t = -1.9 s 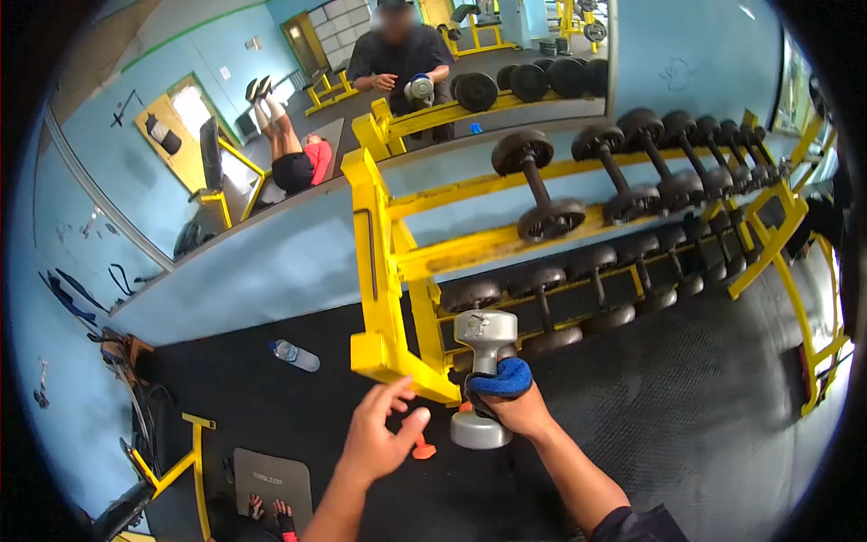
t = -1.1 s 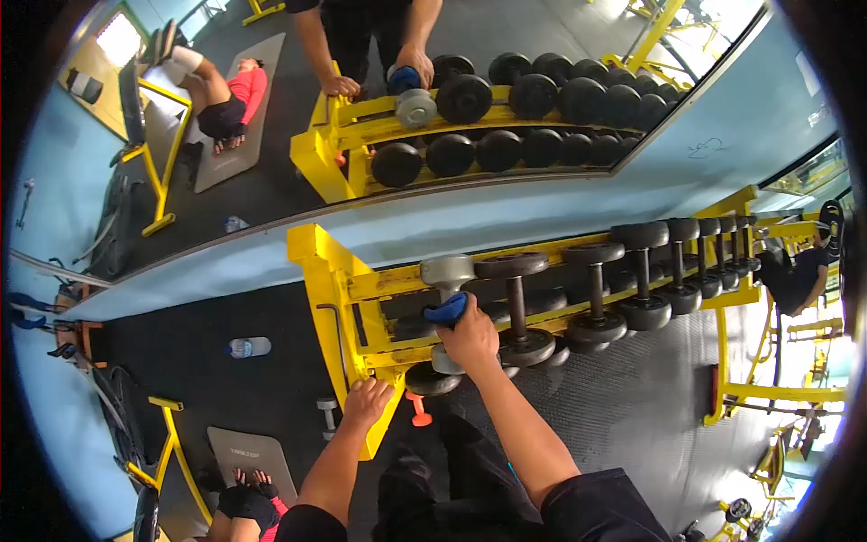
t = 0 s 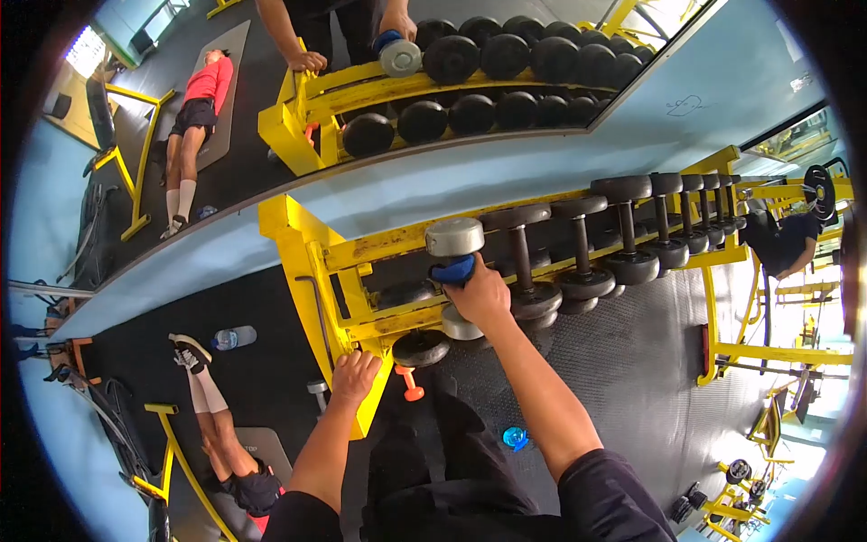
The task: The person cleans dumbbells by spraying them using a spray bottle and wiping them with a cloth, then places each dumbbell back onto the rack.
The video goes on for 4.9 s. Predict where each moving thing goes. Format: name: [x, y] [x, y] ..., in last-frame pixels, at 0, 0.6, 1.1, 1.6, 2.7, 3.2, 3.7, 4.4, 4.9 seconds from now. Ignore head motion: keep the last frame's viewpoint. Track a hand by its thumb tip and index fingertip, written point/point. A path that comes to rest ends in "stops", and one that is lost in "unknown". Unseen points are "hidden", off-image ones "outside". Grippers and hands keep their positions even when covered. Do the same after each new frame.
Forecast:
blue and grey cloth: [454, 271] [453, 256] [456, 265] [463, 263] [459, 270] [462, 262] [456, 246] [468, 257] [466, 363]
right hand: [445, 286]/[473, 258] [442, 272]/[464, 256] [443, 280]/[462, 254] [448, 279]/[468, 264] [444, 282]/[461, 270] [447, 270]/[463, 261] [443, 258]/[467, 252] [455, 271]/[479, 256] [487, 378]/[486, 341]

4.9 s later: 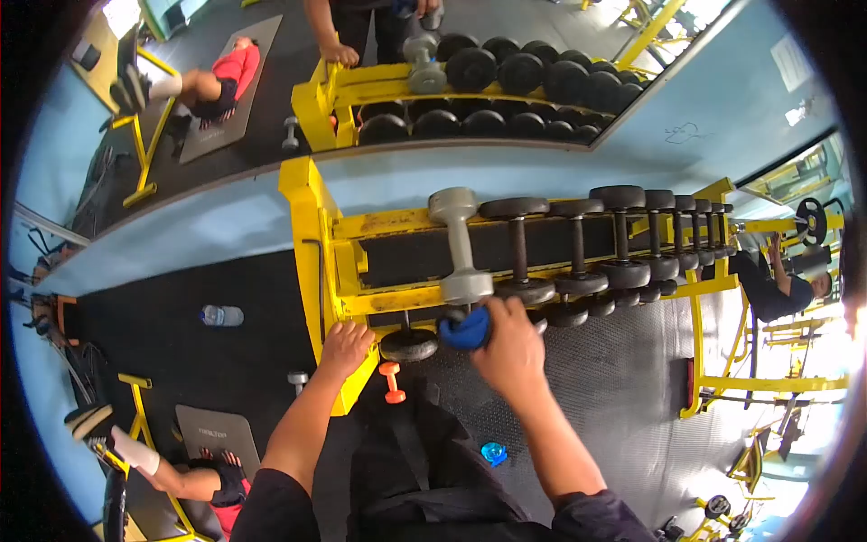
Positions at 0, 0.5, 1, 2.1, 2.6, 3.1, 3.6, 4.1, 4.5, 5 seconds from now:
small silver dumbbell: [298, 385] [298, 385] [298, 385] [298, 385] [298, 385] [298, 385] [298, 385] [298, 385] [307, 396] [400, 465]
blue and grey cloth: [465, 328] [468, 420] [446, 458] outside outside [450, 517] [440, 482] [412, 464] [396, 456] [427, 477]
left hand: [365, 341]/[365, 341] [427, 406]/[429, 382] [450, 488]/[438, 471] outside outside [433, 530]/[427, 526] [434, 484]/[430, 477] [319, 421]/[306, 413] [324, 420]/[317, 410] [398, 466]/[398, 460]
right hand: [484, 347]/[487, 307] [467, 434]/[476, 412] [439, 472]/[450, 463] [483, 534]/[496, 523] [505, 540]/[513, 531] [467, 519]/[471, 511] [443, 495]/[447, 488] [420, 475]/[426, 476] [397, 469]/[400, 467] [436, 484]/[442, 482]

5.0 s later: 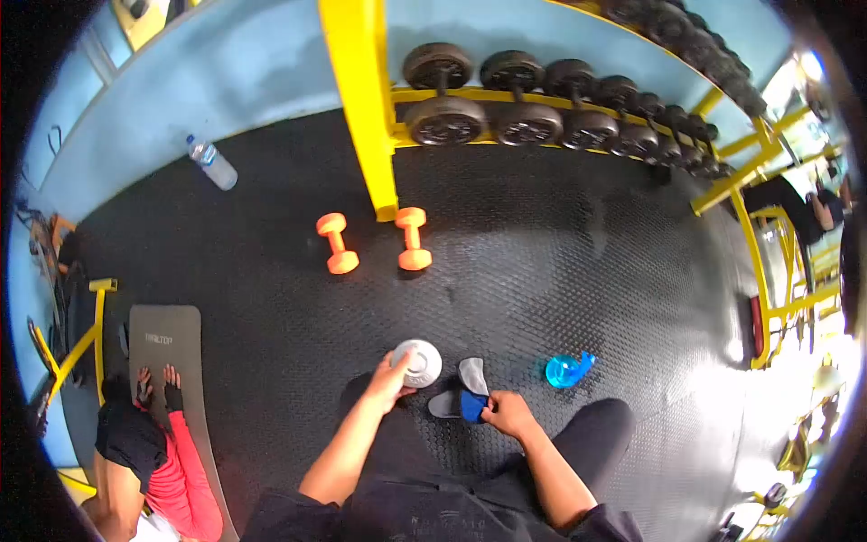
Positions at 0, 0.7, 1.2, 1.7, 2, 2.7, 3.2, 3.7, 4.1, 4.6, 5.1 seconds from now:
small silver dumbbell: [415, 366] [476, 389] [477, 391] [474, 398] [474, 398] [480, 396] [488, 390] [491, 384] [493, 382] [480, 375] [473, 371]
blue and grey cloth: [463, 397] [493, 435] stops
blue spray bottle: [568, 370] [568, 370] [554, 366] [528, 409] [506, 430] [526, 452] [530, 452] [529, 445] [535, 445] [537, 439] [537, 377]
left hand: [411, 352]/[412, 352] [478, 383]/[473, 377] [481, 388]/[466, 387] [532, 430]/[520, 382] [499, 412]/[506, 397] [490, 416]/[467, 372] [501, 412]/[472, 369] [503, 411]/[480, 362] [503, 406]/[476, 360] [494, 396]/[461, 355] [485, 387]/[451, 351]
right hand: [480, 409]/[491, 406] [559, 386]/[589, 380] [565, 367]/[570, 353] [539, 412]/[536, 390] [507, 431]/[509, 408] [516, 437]/[513, 415] [519, 435]/[516, 422] [515, 425]/[516, 414] [518, 423]/[519, 414] [521, 417]/[523, 402] [538, 366]/[550, 357]

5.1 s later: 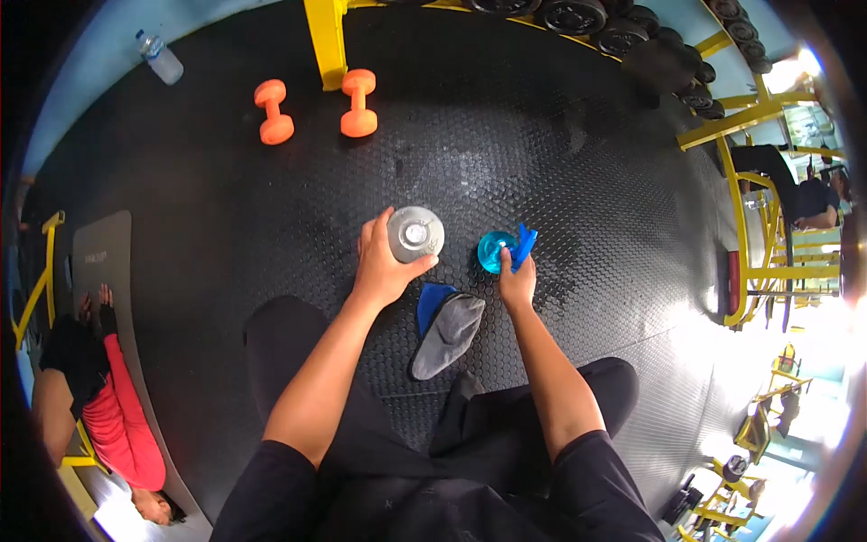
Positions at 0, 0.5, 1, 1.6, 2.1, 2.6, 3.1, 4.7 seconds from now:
small silver dumbbell: [415, 236] [412, 234] [399, 238] [411, 260] [425, 238] [420, 245] [414, 233] [418, 238]
blue and grey cloth: [446, 329] [431, 331] [462, 275] [406, 245] [361, 201] [418, 286] [407, 201] [426, 214]
left hand: [432, 263]/[387, 211] [432, 262]/[385, 209] [466, 329]/[458, 296] [401, 273]/[386, 227] [413, 256]/[401, 227] [418, 249]/[411, 231] [425, 245]/[414, 226] [436, 245]/[430, 230]
right hand: [502, 253]/[517, 246] [447, 319]/[468, 304] [518, 306]/[540, 279] [444, 237]/[449, 217] [363, 241]/[357, 209] [442, 282]/[444, 253] [435, 237]/[427, 220] [421, 265]/[414, 229]

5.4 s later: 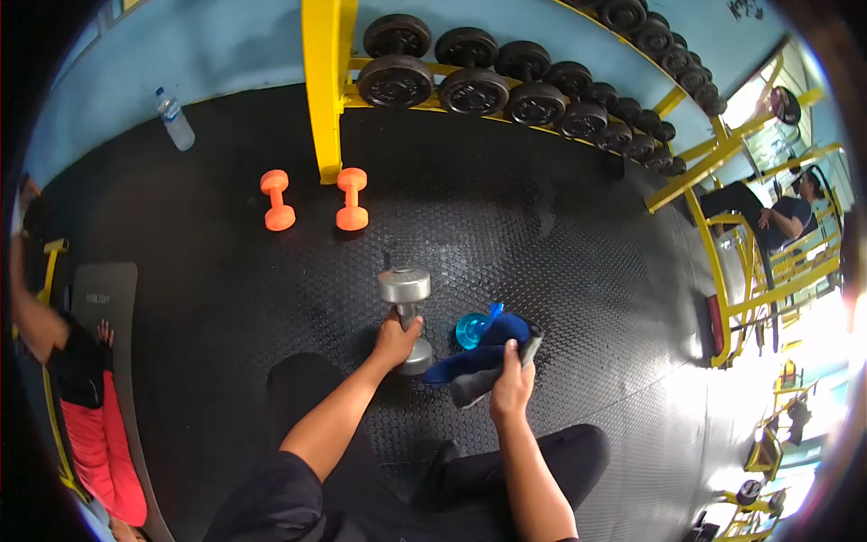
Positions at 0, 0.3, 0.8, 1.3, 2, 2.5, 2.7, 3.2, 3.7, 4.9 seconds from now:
small silver dumbbell: [408, 318] [414, 332] [427, 364] [447, 357] [403, 349] [423, 359] [433, 342] [439, 348] [485, 358] [480, 356]
blue and grey cloth: [485, 359] [461, 307] [462, 314] [461, 342] [443, 366] [416, 353] [418, 352] [445, 352] [468, 338] [459, 336]
left hand: [420, 321]/[407, 313] [441, 351]/[422, 320] [442, 377]/[440, 355] [444, 373]/[431, 361] [376, 321]/[426, 337] [431, 362]/[419, 341] [455, 384]/[420, 331] [451, 405]/[415, 351] [462, 425]/[450, 370] [452, 398]/[442, 365]
right hand: [501, 346]/[501, 332] [416, 357]/[436, 299] [480, 295]/[445, 301] [504, 307]/[469, 308] [464, 354]/[429, 346] [416, 356]/[410, 349] [435, 340]/[426, 331] [452, 343]/[447, 321] [505, 335]/[493, 321] [501, 320]/[481, 318]

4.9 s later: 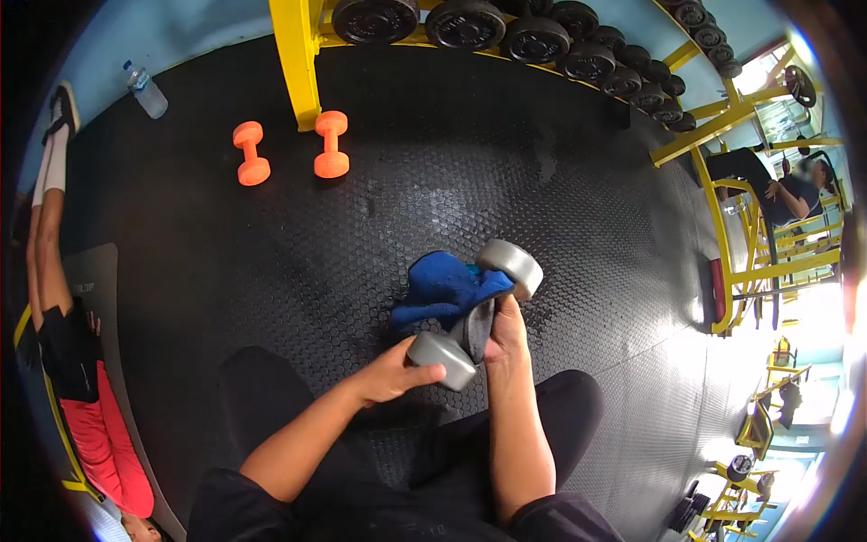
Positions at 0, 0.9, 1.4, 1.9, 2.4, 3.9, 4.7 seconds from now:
small silver dumbbell: [474, 318] [393, 307] [406, 314] [407, 284] [413, 288] hidden [409, 300]
blue and grey cloth: [450, 294] [395, 333] [410, 319] [415, 311] [421, 310] [410, 295] [427, 316]
left hand: [442, 370]/[431, 328] [386, 342]/[381, 290] [405, 344]/[400, 263] [392, 297]/[385, 280] [405, 308]/[404, 293] [404, 281]/[401, 277] [412, 335]/[396, 309]
right hand: [498, 275]/[475, 272] [400, 319]/[385, 321] [400, 286]/[397, 284] [424, 279]/[424, 276] [420, 285]/[432, 269] [413, 291]/[425, 292] [439, 311]/[448, 280]

